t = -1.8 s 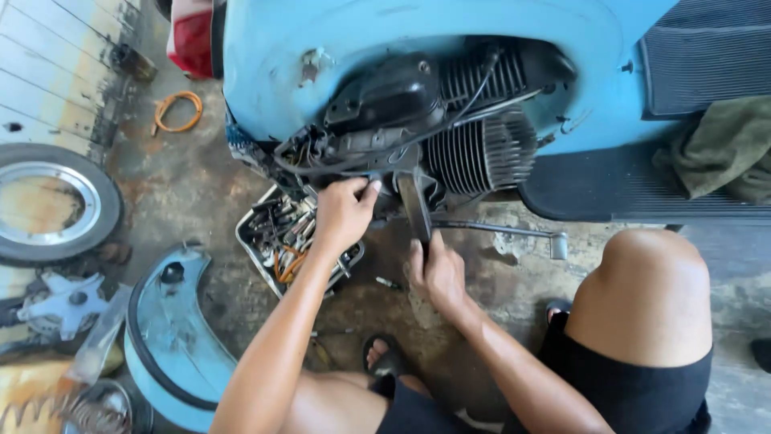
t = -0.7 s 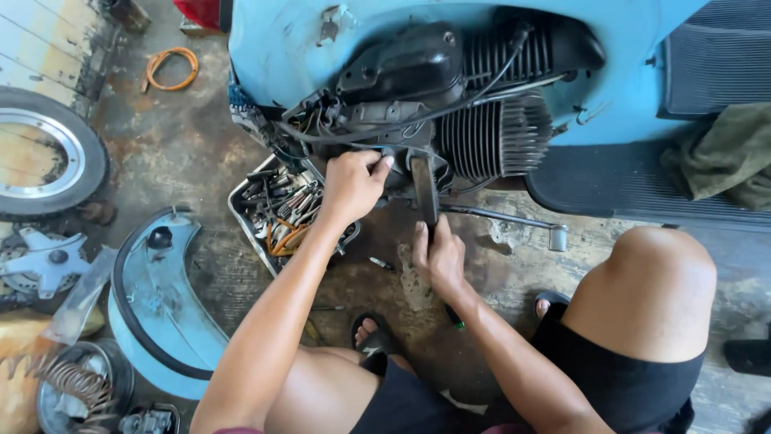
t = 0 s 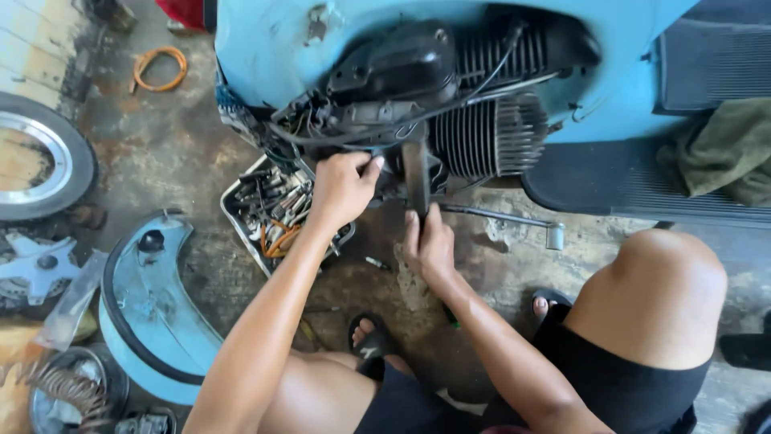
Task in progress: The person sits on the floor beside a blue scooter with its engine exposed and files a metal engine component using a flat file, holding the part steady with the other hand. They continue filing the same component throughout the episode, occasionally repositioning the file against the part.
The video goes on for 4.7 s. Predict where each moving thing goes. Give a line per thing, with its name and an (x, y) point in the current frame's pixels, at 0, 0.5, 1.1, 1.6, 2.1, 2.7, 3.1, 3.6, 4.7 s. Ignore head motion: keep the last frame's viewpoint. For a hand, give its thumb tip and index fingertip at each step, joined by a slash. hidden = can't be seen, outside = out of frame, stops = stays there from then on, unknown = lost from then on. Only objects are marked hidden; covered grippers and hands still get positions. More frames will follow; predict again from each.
flat metal file: (417, 184) (487, 215) (421, 210) (414, 191) (410, 183) (409, 193) (404, 184) (406, 189) (414, 202)
left hand: (378, 164)/(372, 179) (364, 155)/(360, 164) (361, 155)/(360, 159) (360, 157)/(364, 160) (358, 158)/(366, 159) (353, 157)/(360, 156) (355, 161)/(364, 161) stops
right hand: (415, 215)/(416, 221) (477, 225)/(456, 225) (420, 236)/(426, 235) (418, 224)/(433, 193) (412, 223)/(421, 201) (413, 228)/(420, 207) (406, 217)/(415, 197) (408, 226)/(418, 205) (418, 238)/(428, 219)

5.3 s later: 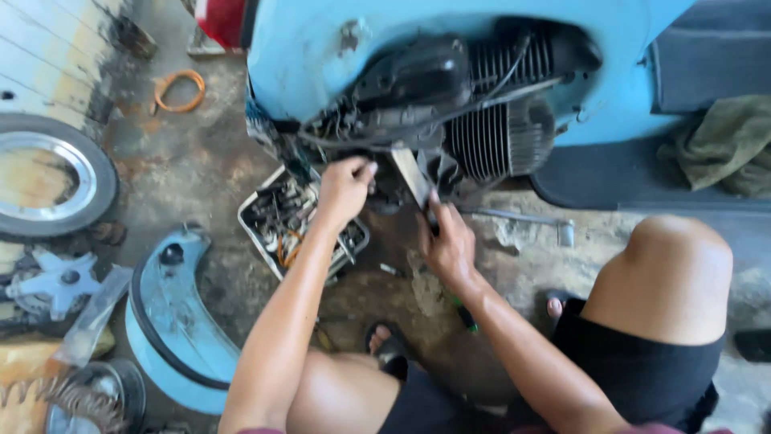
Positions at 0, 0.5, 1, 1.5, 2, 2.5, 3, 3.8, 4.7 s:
flat metal file: (416, 184) (429, 205) (419, 181) (425, 194) (424, 197) (416, 177) (426, 197) (456, 216) (488, 207)
left hand: (372, 170)/(375, 176) (375, 171)/(377, 171) (376, 172)/(379, 171) (377, 169)/(378, 170) (377, 168)/(380, 170) (378, 170)/(379, 171) (375, 172)/(376, 173) (367, 165)/(372, 170) (396, 158)/(391, 160)
right hand: (418, 215)/(427, 198) (429, 238)/(450, 220) (419, 208)/(434, 219) (425, 221)/(440, 232) (429, 225)/(445, 237) (418, 207)/(434, 220) (432, 226)/(448, 237) (451, 235)/(457, 247) (483, 223)/(467, 228)

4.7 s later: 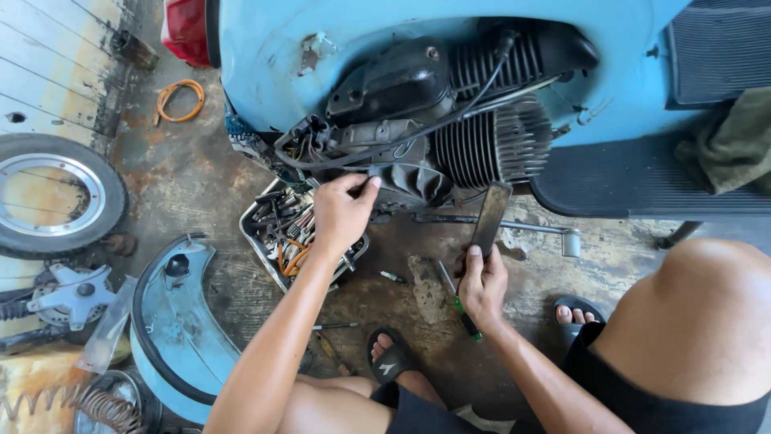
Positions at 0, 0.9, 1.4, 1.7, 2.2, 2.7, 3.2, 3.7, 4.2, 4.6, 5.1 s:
flat metal file: (484, 229) (428, 225) (425, 218) (422, 223) (421, 218) (419, 233) (419, 225) (425, 236) (428, 224) (426, 225) (416, 229)
left hand: (377, 182)/(372, 183) (366, 185)/(358, 194) (363, 182)/(357, 191) (363, 186)/(354, 197) (365, 189)/(357, 199) (363, 189)/(356, 201) (366, 195)/(357, 205) (368, 191)/(358, 200) stops
right hand: (478, 247)/(462, 251) (428, 250)/(439, 258) (425, 246)/(433, 254) (423, 252)/(430, 262) (423, 243)/(420, 261) (424, 258)/(415, 267) (429, 248)/(416, 266) (426, 257)/(425, 273) (424, 246)/(429, 261) (423, 250)/(432, 261) (420, 256)/(419, 271)

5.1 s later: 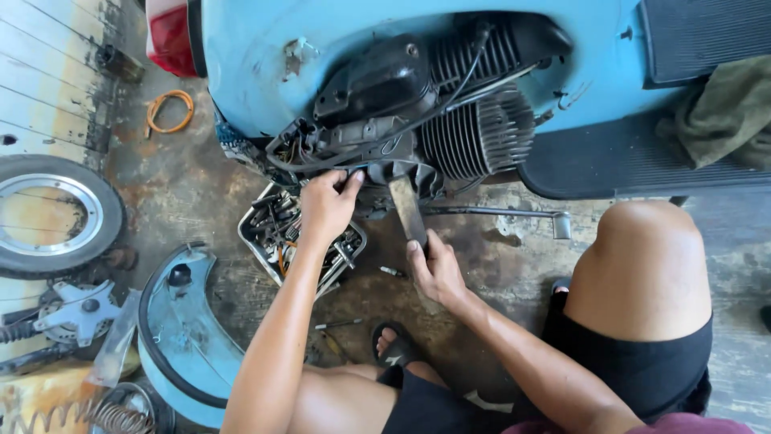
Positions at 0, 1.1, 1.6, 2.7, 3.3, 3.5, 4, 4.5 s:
flat metal file: (410, 217) (412, 214) (416, 217) (416, 216) (416, 218) (414, 202) (417, 215) (455, 242)
right hand: (414, 242)/(415, 257) (418, 242)/(410, 257) (421, 246)/(412, 254) (415, 239)/(420, 250) (416, 244)/(415, 254) (413, 229)/(412, 239) (417, 239)/(422, 249) (450, 258)/(440, 266)

